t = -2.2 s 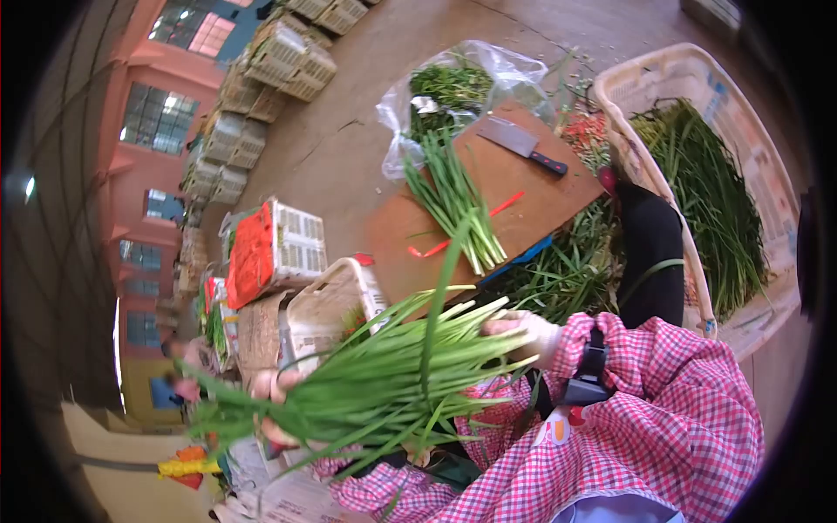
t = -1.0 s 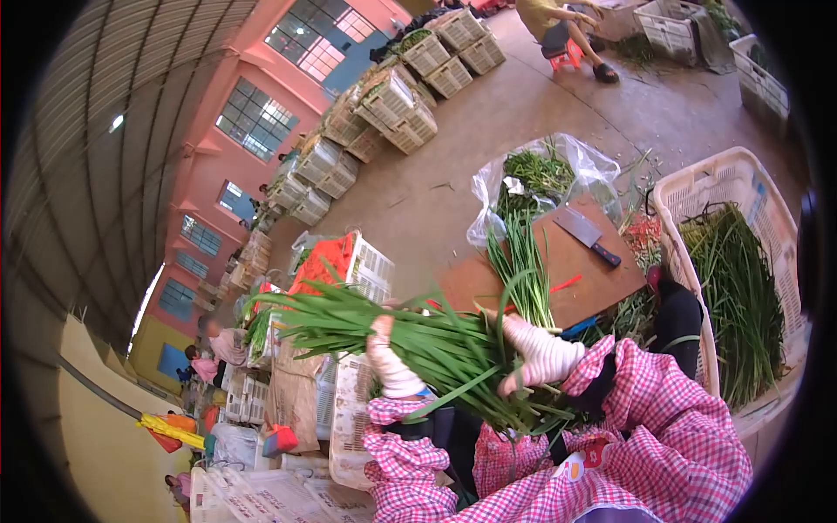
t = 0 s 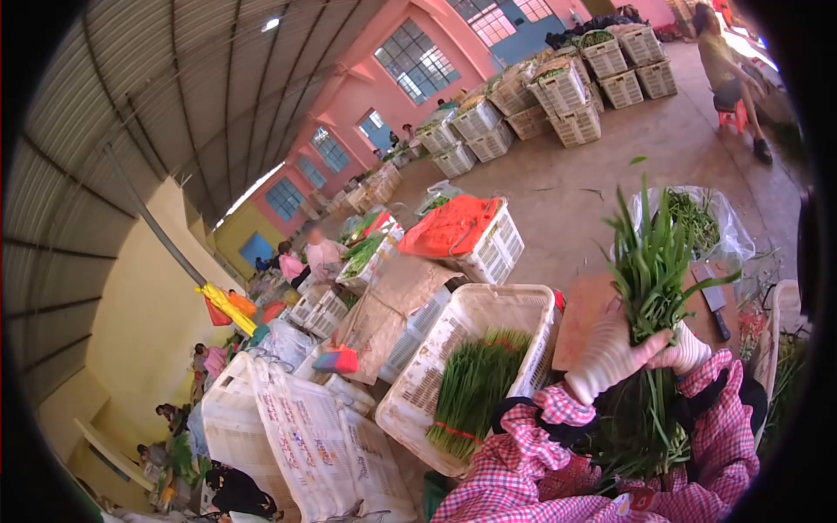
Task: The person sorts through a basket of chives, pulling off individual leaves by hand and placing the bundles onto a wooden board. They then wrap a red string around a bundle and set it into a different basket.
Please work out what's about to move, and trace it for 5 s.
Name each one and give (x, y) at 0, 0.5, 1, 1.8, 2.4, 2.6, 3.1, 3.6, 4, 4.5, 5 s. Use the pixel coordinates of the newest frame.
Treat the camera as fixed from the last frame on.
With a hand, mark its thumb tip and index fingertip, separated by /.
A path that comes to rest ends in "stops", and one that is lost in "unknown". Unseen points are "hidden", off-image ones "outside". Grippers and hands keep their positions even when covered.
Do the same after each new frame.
large bunch of green chives: (650, 327) (610, 373) (569, 383) (569, 378) (534, 381) (537, 386) (529, 395) (505, 390) (518, 386) (529, 384) (513, 385)
left hand: (663, 341)/(647, 292) (620, 352)/(621, 332) (518, 341)/(529, 348) (479, 340)/(496, 348) (439, 354)/(453, 357) (438, 359)/(451, 361) (432, 358)/(443, 343) (410, 363)/(420, 362) (429, 352)/(441, 356) (443, 349)/(460, 352) (426, 353)/(432, 347)
right hand: (644, 369)/(637, 317) (612, 371)/(584, 354) (664, 360)/(658, 351) (619, 437)/(622, 426) (670, 422)/(670, 403) (644, 397)/(641, 389) (623, 425)/(613, 417) (697, 442)/(693, 433) (651, 437)/(653, 411) (634, 447)/(627, 457) (669, 462)/(676, 442)

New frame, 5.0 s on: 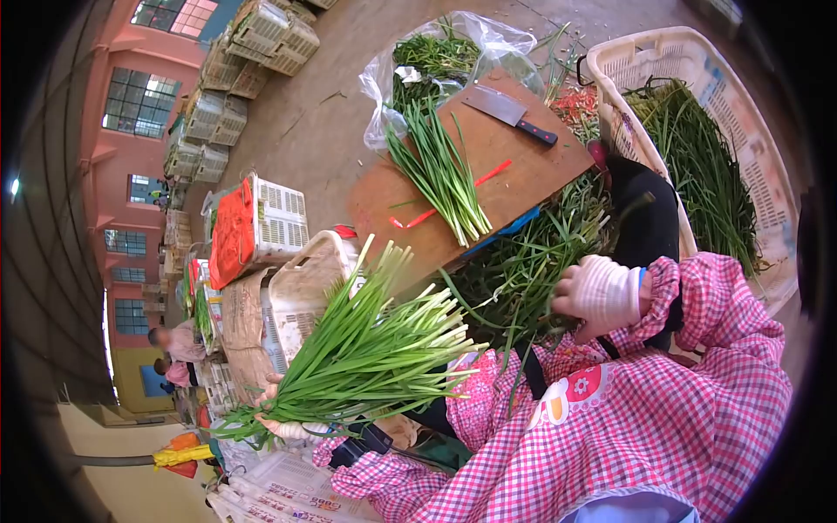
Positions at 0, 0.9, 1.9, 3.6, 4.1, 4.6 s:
large bunch of green chives: (353, 362) (353, 369) (364, 365) (369, 357) stops
left hand: (260, 408)/(256, 401) (259, 419)/(253, 412) (261, 424)/(253, 410) (275, 374)/(266, 383) (276, 389)/(273, 387) (276, 376)/(276, 378)
right hand: (577, 334)/(570, 305) (559, 355)/(553, 353) (460, 334)/(456, 331) (486, 336)/(493, 352) (503, 325)/(495, 337) (506, 357)/(500, 361)

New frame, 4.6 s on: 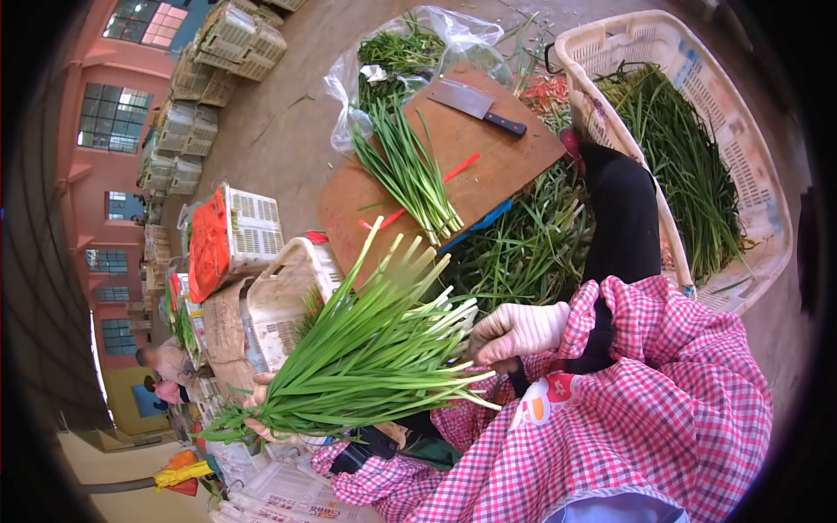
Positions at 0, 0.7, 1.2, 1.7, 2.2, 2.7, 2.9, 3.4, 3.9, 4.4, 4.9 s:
large bunch of green chives: (351, 366) (349, 371) (339, 376) (326, 380) (348, 360) (345, 355) (337, 360) (342, 361) (327, 368) (330, 372) (337, 368)
left hand: (255, 392)/(255, 394) (245, 416)/(240, 408) (238, 405)/(234, 407) (233, 436)/(234, 429) (236, 398)/(250, 381) (242, 406)/(249, 392) (242, 412)/(249, 399) (249, 413)/(254, 398) (243, 429)/(248, 410) (246, 430)/(251, 415) (248, 420)/(254, 407)
right hand: (482, 360)/(477, 364) (445, 326)/(438, 325) (566, 288)/(539, 299) (495, 350)/(462, 332) (433, 289)/(427, 272) (530, 190)/(526, 198) (602, 130)/(594, 132) (444, 328)/(439, 294) (527, 310)/(523, 308) (445, 327)/(428, 299) (421, 316)/(406, 291)

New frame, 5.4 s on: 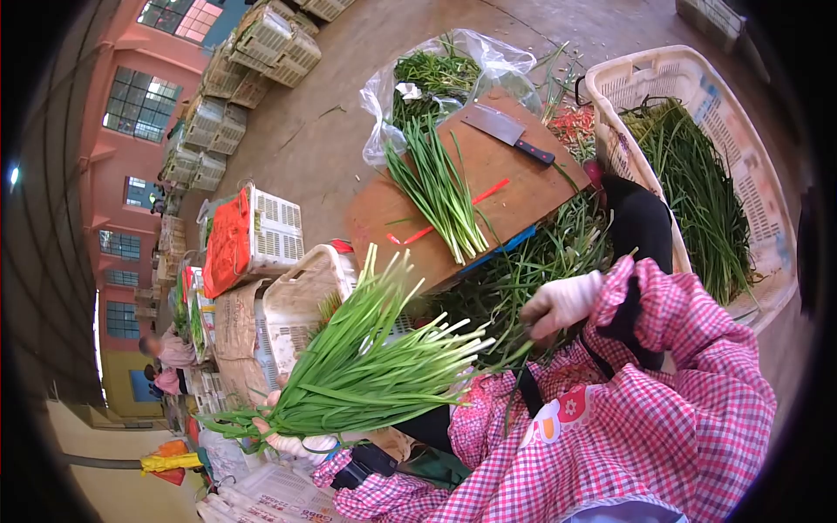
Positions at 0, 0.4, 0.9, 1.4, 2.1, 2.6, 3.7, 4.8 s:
large bunch of green chives: (353, 369) (362, 369) (361, 361) (356, 366) (361, 378) (364, 374) (368, 375) (365, 391)
left hand: (258, 416)/(266, 406) (257, 419)/(263, 410) (256, 411)/(265, 400) (260, 410)/(268, 404) (261, 424)/(266, 413) (263, 412)/(273, 406) (263, 426)/(259, 418) (264, 414)/(249, 417)
right hand: (536, 335)/(535, 334) (466, 295)/(459, 294) (506, 336)/(507, 341) (542, 325)/(547, 310) (461, 355)/(467, 332) (497, 405)/(492, 394) (461, 308)/(453, 316) (522, 301)/(516, 292)

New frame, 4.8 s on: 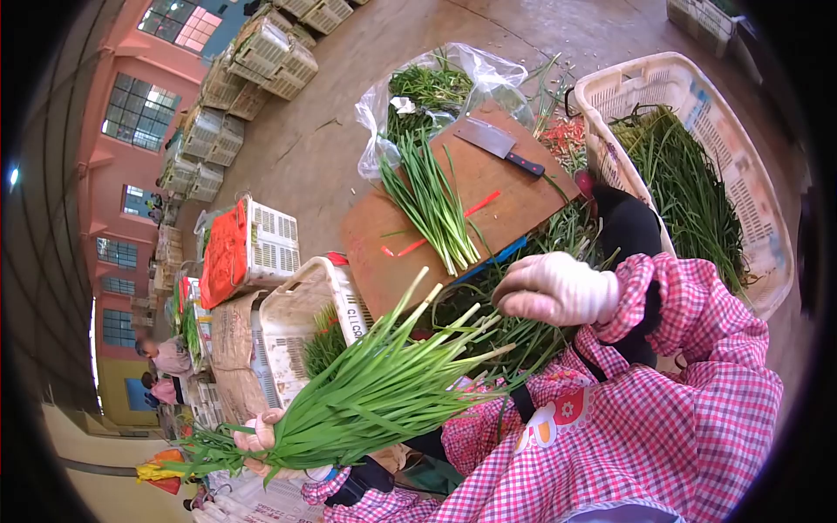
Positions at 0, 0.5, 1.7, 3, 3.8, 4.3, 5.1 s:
large bunch of green chives: (360, 399) (381, 408) (448, 445) (453, 434) (343, 376) (331, 340) (298, 366)
left hand: (260, 420)/(246, 423) (287, 447)/(287, 442) outside outside (185, 412)/(184, 394) (197, 368)/(208, 361) (211, 394)/(220, 392)
right hand: (509, 308)/(504, 300) (507, 298)/(496, 304) (533, 342)/(520, 333) (542, 353)/(534, 347) (532, 359)/(523, 354) (503, 286)/(481, 269) (638, 361)/(633, 336)

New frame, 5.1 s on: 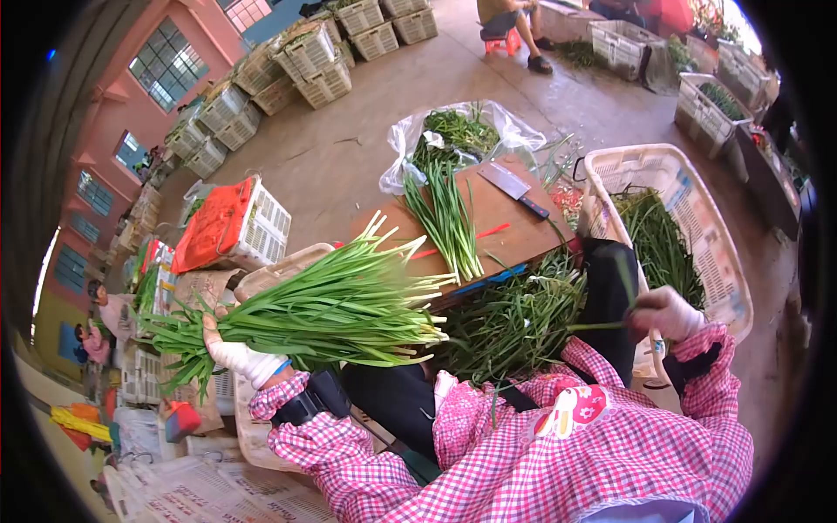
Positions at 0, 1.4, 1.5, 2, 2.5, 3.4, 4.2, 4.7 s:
large bunch of green chives: (320, 307) (351, 314) (351, 315) (349, 321) (363, 317) (365, 310) (349, 322) (352, 324)
left hand: (207, 311)/(220, 312) (222, 308)/(233, 301) (228, 311)/(239, 304) (226, 326)/(240, 317) (251, 314)/(267, 314) (245, 318)/(253, 309) (235, 336)/(245, 329) (237, 334)/(247, 324)
right hand: (634, 326)/(626, 314) (472, 346)/(467, 331) (480, 347)/(475, 339) (533, 352)/(519, 333) (480, 337)/(483, 323) (471, 346)/(463, 335) (549, 352)/(539, 340) (483, 331)/(474, 330)

